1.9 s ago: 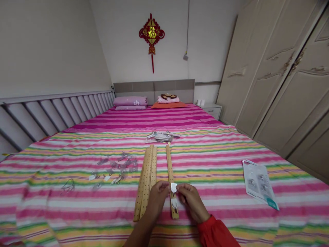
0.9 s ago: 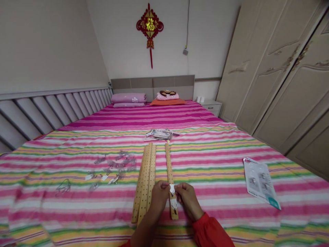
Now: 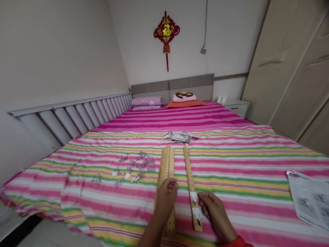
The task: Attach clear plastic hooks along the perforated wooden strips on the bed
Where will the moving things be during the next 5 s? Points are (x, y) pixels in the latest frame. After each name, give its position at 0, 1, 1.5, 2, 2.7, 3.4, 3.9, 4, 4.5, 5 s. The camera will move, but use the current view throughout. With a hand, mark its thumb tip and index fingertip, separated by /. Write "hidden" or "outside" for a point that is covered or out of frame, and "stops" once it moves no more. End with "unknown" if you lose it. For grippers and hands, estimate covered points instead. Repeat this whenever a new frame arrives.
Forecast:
white-backed plastic hook: (119, 183) (153, 185) (176, 186) (196, 187) (193, 184) (195, 190) (193, 181) stops
left hand: (176, 184)/(175, 182) (130, 179)/(130, 179) (176, 190)/(173, 189) (196, 189)/(193, 187) (193, 182)/(191, 183) (195, 189)/(192, 187) (194, 179)/(190, 179) (193, 180)/(190, 180) (190, 182)/(189, 181) (188, 182)/(188, 181)
right hand: (199, 191)/(201, 199) (199, 193)/(200, 199) (198, 192)/(198, 196) (198, 184)/(197, 186) (195, 181)/(195, 183) (198, 189)/(198, 186) (194, 180)/(192, 178) (194, 181)/(191, 179) stops

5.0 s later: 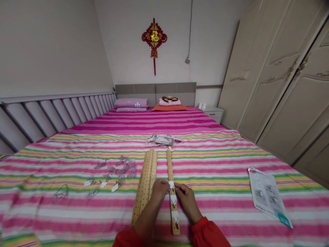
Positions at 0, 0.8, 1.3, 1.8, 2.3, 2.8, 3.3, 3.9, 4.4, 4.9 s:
white-backed plastic hook: (115, 187) (115, 187) (115, 187) (115, 188) (113, 190) (119, 195) (135, 198) (161, 184) (163, 191) (161, 196)
right hand: (174, 186)/(171, 183) (175, 187)/(172, 183) (176, 187)/(174, 181) (177, 187)/(175, 187) (177, 188)/(175, 187) (167, 186)/(167, 186) (140, 198)/(132, 201) (162, 186)/(162, 186) (165, 191)/(164, 194) (170, 204)/(162, 198)

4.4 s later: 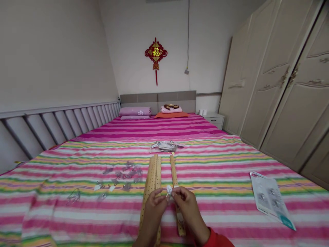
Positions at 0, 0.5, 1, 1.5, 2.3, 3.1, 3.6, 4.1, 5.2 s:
white-backed plastic hook: (169, 191) (168, 195) (175, 189) (177, 187) (176, 178) stops
left hand: (172, 197)/(163, 190) (168, 195)/(164, 194) (175, 185)/(172, 184) (176, 187)/(173, 189) (177, 175)/(174, 176) (174, 177)/(173, 177) (173, 178)/(173, 178) (173, 179)/(173, 179) (114, 188)/(111, 185)
right hand: (171, 191)/(170, 194) (176, 202)/(168, 197) (175, 192)/(178, 194) (181, 181)/(182, 184) (177, 175)/(179, 181) (176, 176)/(178, 181) (176, 177)/(178, 180) (176, 177)/(179, 182) (181, 183)/(182, 189)

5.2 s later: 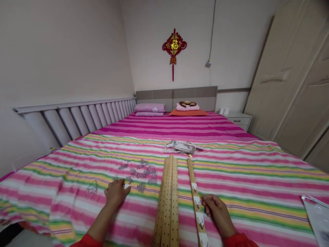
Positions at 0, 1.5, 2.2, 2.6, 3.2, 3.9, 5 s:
white-backed plastic hook: (126, 186) (188, 194) (201, 200) (203, 196) (196, 176) (192, 176) (191, 177)
left hand: (128, 185)/(125, 182) (187, 202)/(186, 201) (203, 210)/(200, 209) (200, 201)/(202, 204) (199, 173)/(194, 175) (193, 175)/(190, 175) (192, 173)/(192, 176)
right hand: (203, 194)/(204, 201) (203, 204)/(200, 203) (207, 210)/(205, 209) (209, 200)/(207, 206) (200, 177)/(201, 181) (195, 175)/(198, 179) (194, 173)/(197, 179)

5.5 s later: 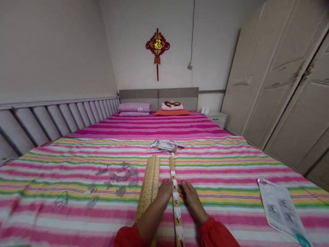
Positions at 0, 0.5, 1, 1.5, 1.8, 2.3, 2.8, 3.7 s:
perforated wooden strip: (175, 196) (177, 206) (176, 203) stops
white-backed plastic hook: (177, 213) (181, 239) stops
white-backed plastic hook: (176, 197) (179, 216) stops
white-backed plastic hook: (175, 183) (176, 199) stops
white-backed plastic hook: (173, 174) (174, 186) stops
white-backed plastic hook: (88, 192) (88, 192) (88, 192) (88, 192) (83, 189) (153, 196) (172, 192) (174, 175)
left hand: (175, 178)/(175, 183) (178, 203)/(178, 202) (84, 194)/(84, 193) (87, 193)/(88, 194) (86, 188)/(87, 187) (149, 192)/(151, 196) (173, 193)/(176, 192) unknown
right hand: (182, 180)/(179, 184) (185, 204)/(183, 199) (187, 205)/(184, 201) (186, 205)/(184, 201) (187, 205)/(185, 201) (171, 198)/(168, 199) (177, 193)/(176, 199) (175, 172)/(178, 177)

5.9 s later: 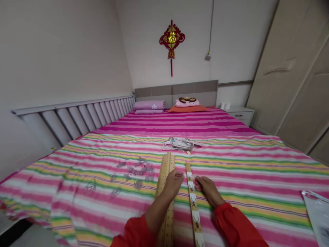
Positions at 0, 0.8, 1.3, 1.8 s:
clear plastic hook: (116, 192) (111, 196) (152, 207) outside
left hand: (182, 176)/(183, 176) (112, 195)/(112, 197) (139, 210)/(145, 207) (177, 236)/(186, 243)
right hand: (194, 175)/(197, 182) (209, 206)/(209, 206) (197, 206)/(196, 212) (193, 226)/(191, 229)

